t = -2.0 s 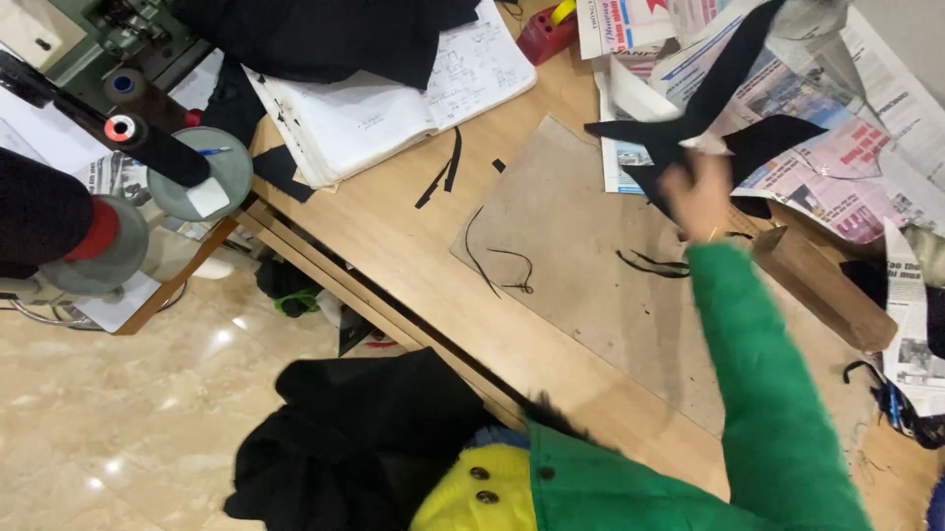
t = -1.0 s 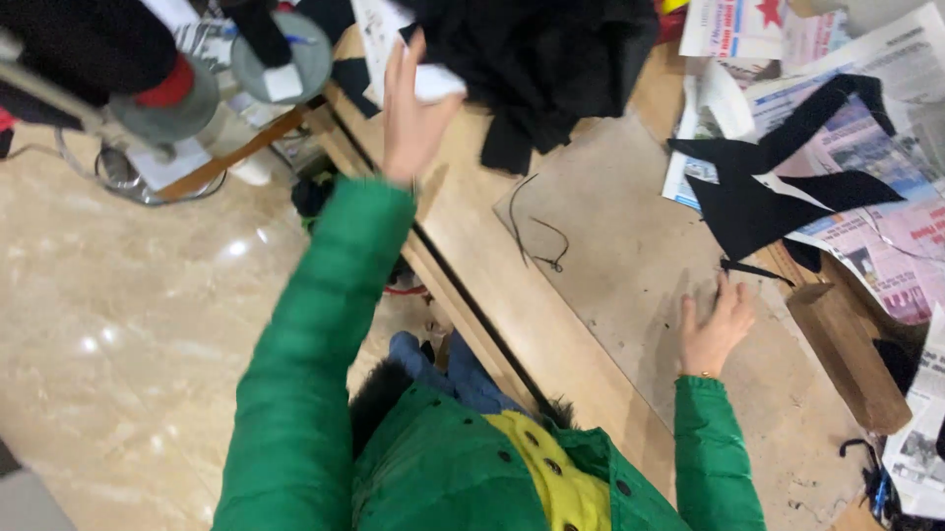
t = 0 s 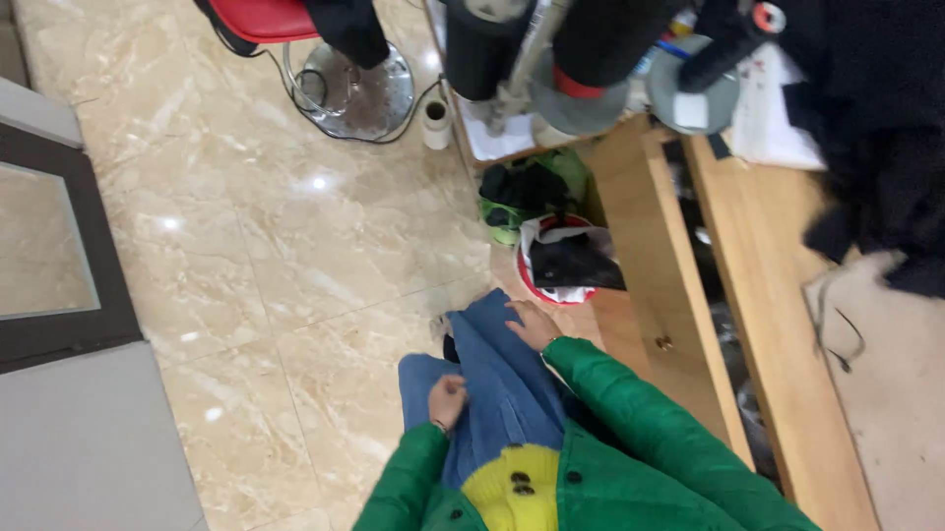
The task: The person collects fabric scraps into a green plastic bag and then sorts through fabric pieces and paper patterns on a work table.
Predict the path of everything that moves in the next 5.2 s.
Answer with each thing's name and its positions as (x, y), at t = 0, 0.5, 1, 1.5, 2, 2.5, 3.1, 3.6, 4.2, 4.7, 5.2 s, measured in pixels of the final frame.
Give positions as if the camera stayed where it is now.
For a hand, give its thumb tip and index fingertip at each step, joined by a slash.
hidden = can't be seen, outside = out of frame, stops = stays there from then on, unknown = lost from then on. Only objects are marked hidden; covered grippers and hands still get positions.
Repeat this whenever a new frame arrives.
green plastic bag: (529, 195) (514, 196) (514, 186) (474, 200) (427, 253) (674, 323) outside outside outside outside outside
crumpled dark gray lining fabric: (524, 187) (524, 187) (518, 177) (509, 170) (455, 222) (707, 307) outside outside outside outside outside
left hand: (465, 385)/(465, 376) (456, 342)/(437, 326) (447, 306)/(426, 292) (453, 332)/(432, 316) (412, 386)/(400, 375) (433, 322)/(445, 333) (716, 439)/(728, 450) (885, 418)/(882, 418) outside outside outside
right hand: (505, 320)/(503, 302) (498, 237)/(499, 221) (482, 210)/(493, 194) (486, 194)/(493, 195) (449, 265)/(454, 263) (747, 422)/(762, 379) outside outside outside outside outside

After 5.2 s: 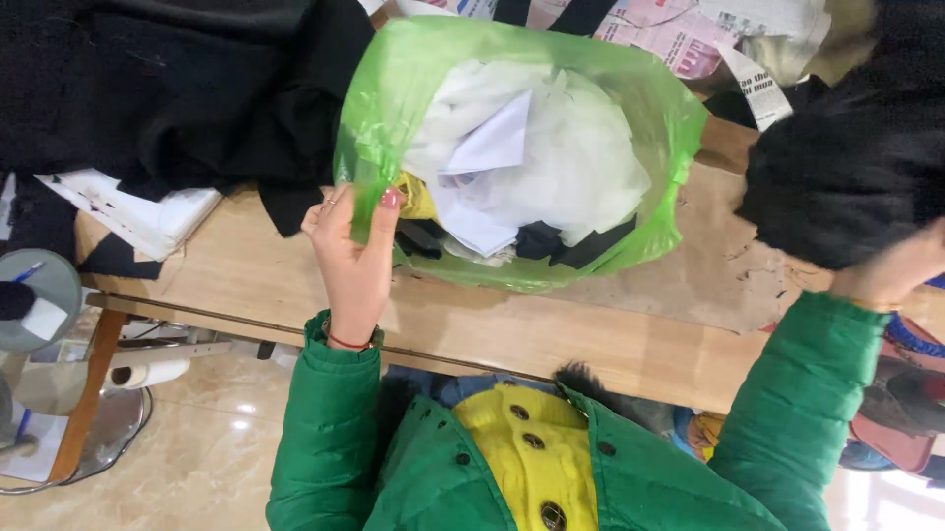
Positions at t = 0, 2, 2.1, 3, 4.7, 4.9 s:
green plastic bag: (517, 155) (489, 137) stops
crumpled dark gray lining fabric: (842, 170) (721, 189) stops
long black fabric strip: hidden hidden (920, 278) (778, 287) stops
small black fabric scrap: (539, 239) (539, 239) (566, 220) (512, 209) (908, 311) (823, 340)
left hand: (395, 195)/(390, 216) (555, 241)/(534, 199) (575, 254)/(569, 212) (504, 180)/(526, 161) (503, 250)/(510, 199) (487, 231)/(491, 203)

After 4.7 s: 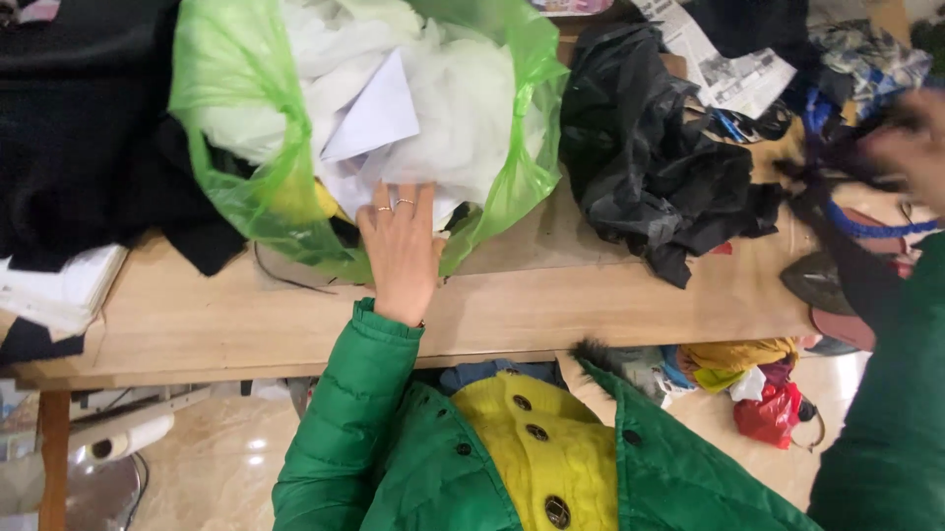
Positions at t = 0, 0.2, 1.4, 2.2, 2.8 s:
green plastic bag: (369, 133) (369, 133) (392, 145) (343, 161) (352, 168)
small black fabric scrap: (842, 207) (769, 254) hidden hidden hidden
wide black fabric offcut: hidden hidden (234, 179) (239, 211) (342, 218)
left hand: (439, 240)/(430, 188) (415, 225)/(410, 197) (160, 197)/(156, 192) (202, 243)/(203, 253) (244, 238)/(245, 248)
right hand: (852, 170)/(863, 144) (768, 134)/(796, 102) (531, 192)/(536, 200) (295, 210)/(277, 176) (408, 263)/(372, 247)

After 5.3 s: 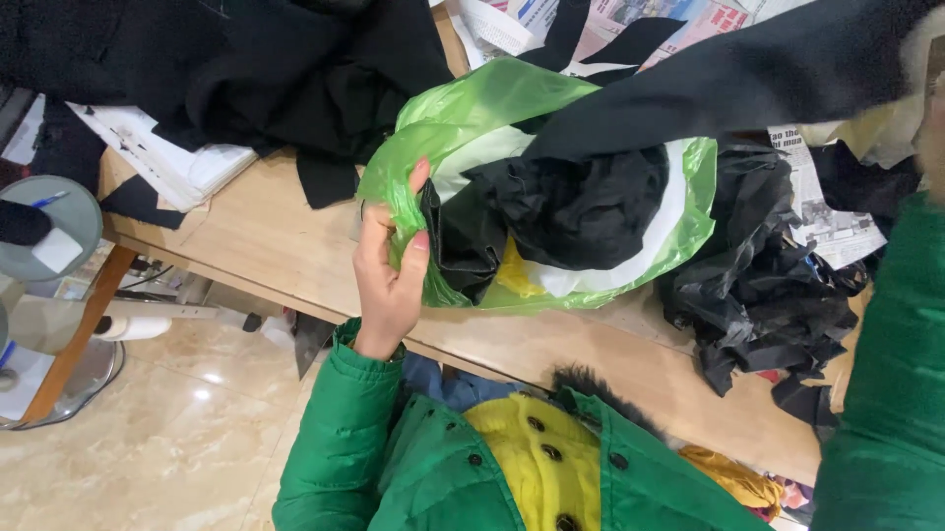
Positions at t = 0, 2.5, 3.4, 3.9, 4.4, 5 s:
green plastic bag: (539, 192) (489, 179) (487, 169) (489, 160) (493, 174) (207, 450)
wide black fabric offcut: (694, 103) (692, 309) (815, 295) (874, 288) (850, 284) (850, 284)
left hand: (423, 228)/(419, 239) (491, 217)/(500, 204) (520, 215)/(511, 167) (494, 212)/(502, 196) (441, 254)/(423, 227) outside
right hand: (877, 88)/(871, 99) outside unknown

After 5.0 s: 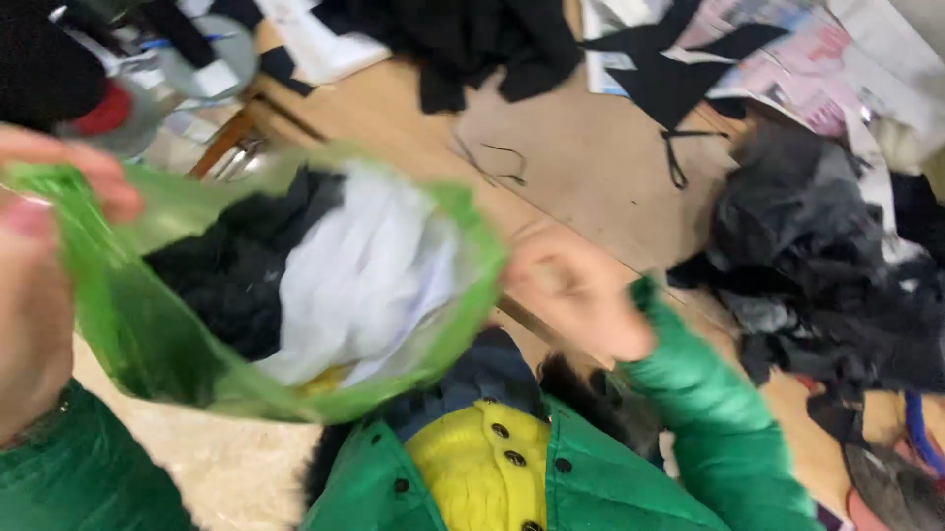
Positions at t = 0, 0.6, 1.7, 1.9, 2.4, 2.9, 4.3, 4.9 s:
green plastic bag: (288, 288) (325, 364) (278, 296) stops
crumpled dark gray lining fabric: (790, 229) (790, 229) (790, 229) (804, 221) (639, 163) (405, 224) (246, 362) (246, 362)
wooden drawer: (426, 224) (426, 224) (426, 224) (426, 224) (426, 224) (426, 224) (426, 224) (421, 243)
left hand: (48, 188)/(86, 156) (245, 361)/(247, 362) (360, 281)/(359, 285) (387, 268)/(379, 265) (528, 216)/(501, 174) (410, 277)/(409, 271) (433, 323)/(430, 306) (390, 273)/(382, 264)
right hand: (511, 268)/(517, 271) (422, 343)/(413, 325) (743, 258)/(844, 221) (803, 251)/(819, 219) (696, 218)/(708, 197) (412, 242)/(408, 228) (427, 328)/(427, 292) (495, 342)/(499, 327)

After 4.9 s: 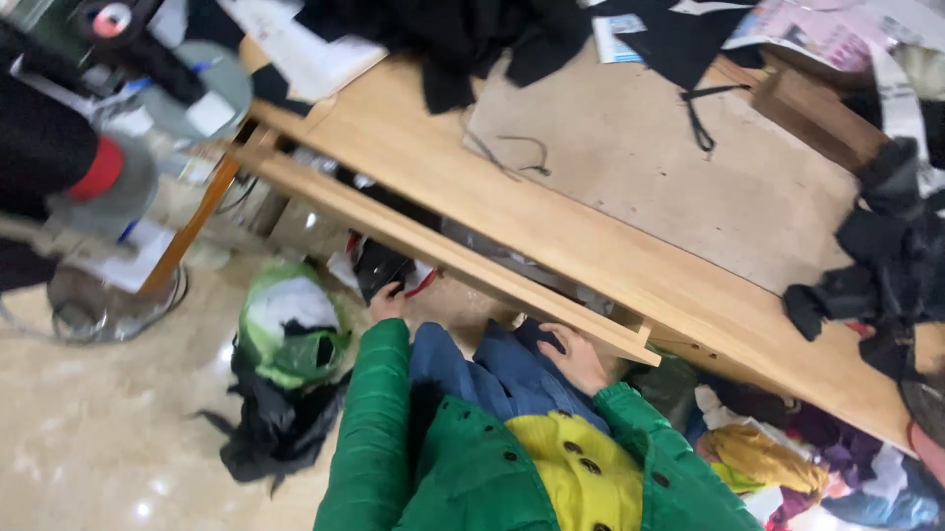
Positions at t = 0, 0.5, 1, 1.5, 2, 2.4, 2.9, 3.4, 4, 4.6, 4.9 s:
dark gray fabric piece with tail: hidden hidden (892, 216) (892, 216) (892, 216) (886, 217) (827, 99) (815, 66) stops
tapered dark gray fabric strip: hidden hidden hidden hidden hidden hidden outside (904, 248) (712, 124) (645, 127) (645, 132)
left hand: (409, 285)/(400, 276) (468, 297)/(466, 289) (719, 226)/(726, 219) (666, 202)/(666, 184) (510, 69)/(487, 53) (675, 152)/(681, 128) (692, 76)/(700, 61) (696, 91)/(701, 77) (693, 87)/(678, 106) (620, 62)/(606, 29) (677, 181)/(689, 160)
right hand: (536, 344)/(536, 326) (548, 317)/(553, 293) (878, 275)/(829, 265) outside outside (866, 237)/(879, 233) (866, 92)/(869, 96) (916, 222)/(930, 229) (741, 186)/(739, 177) (713, 176)/(723, 168) (719, 187)/(718, 187)

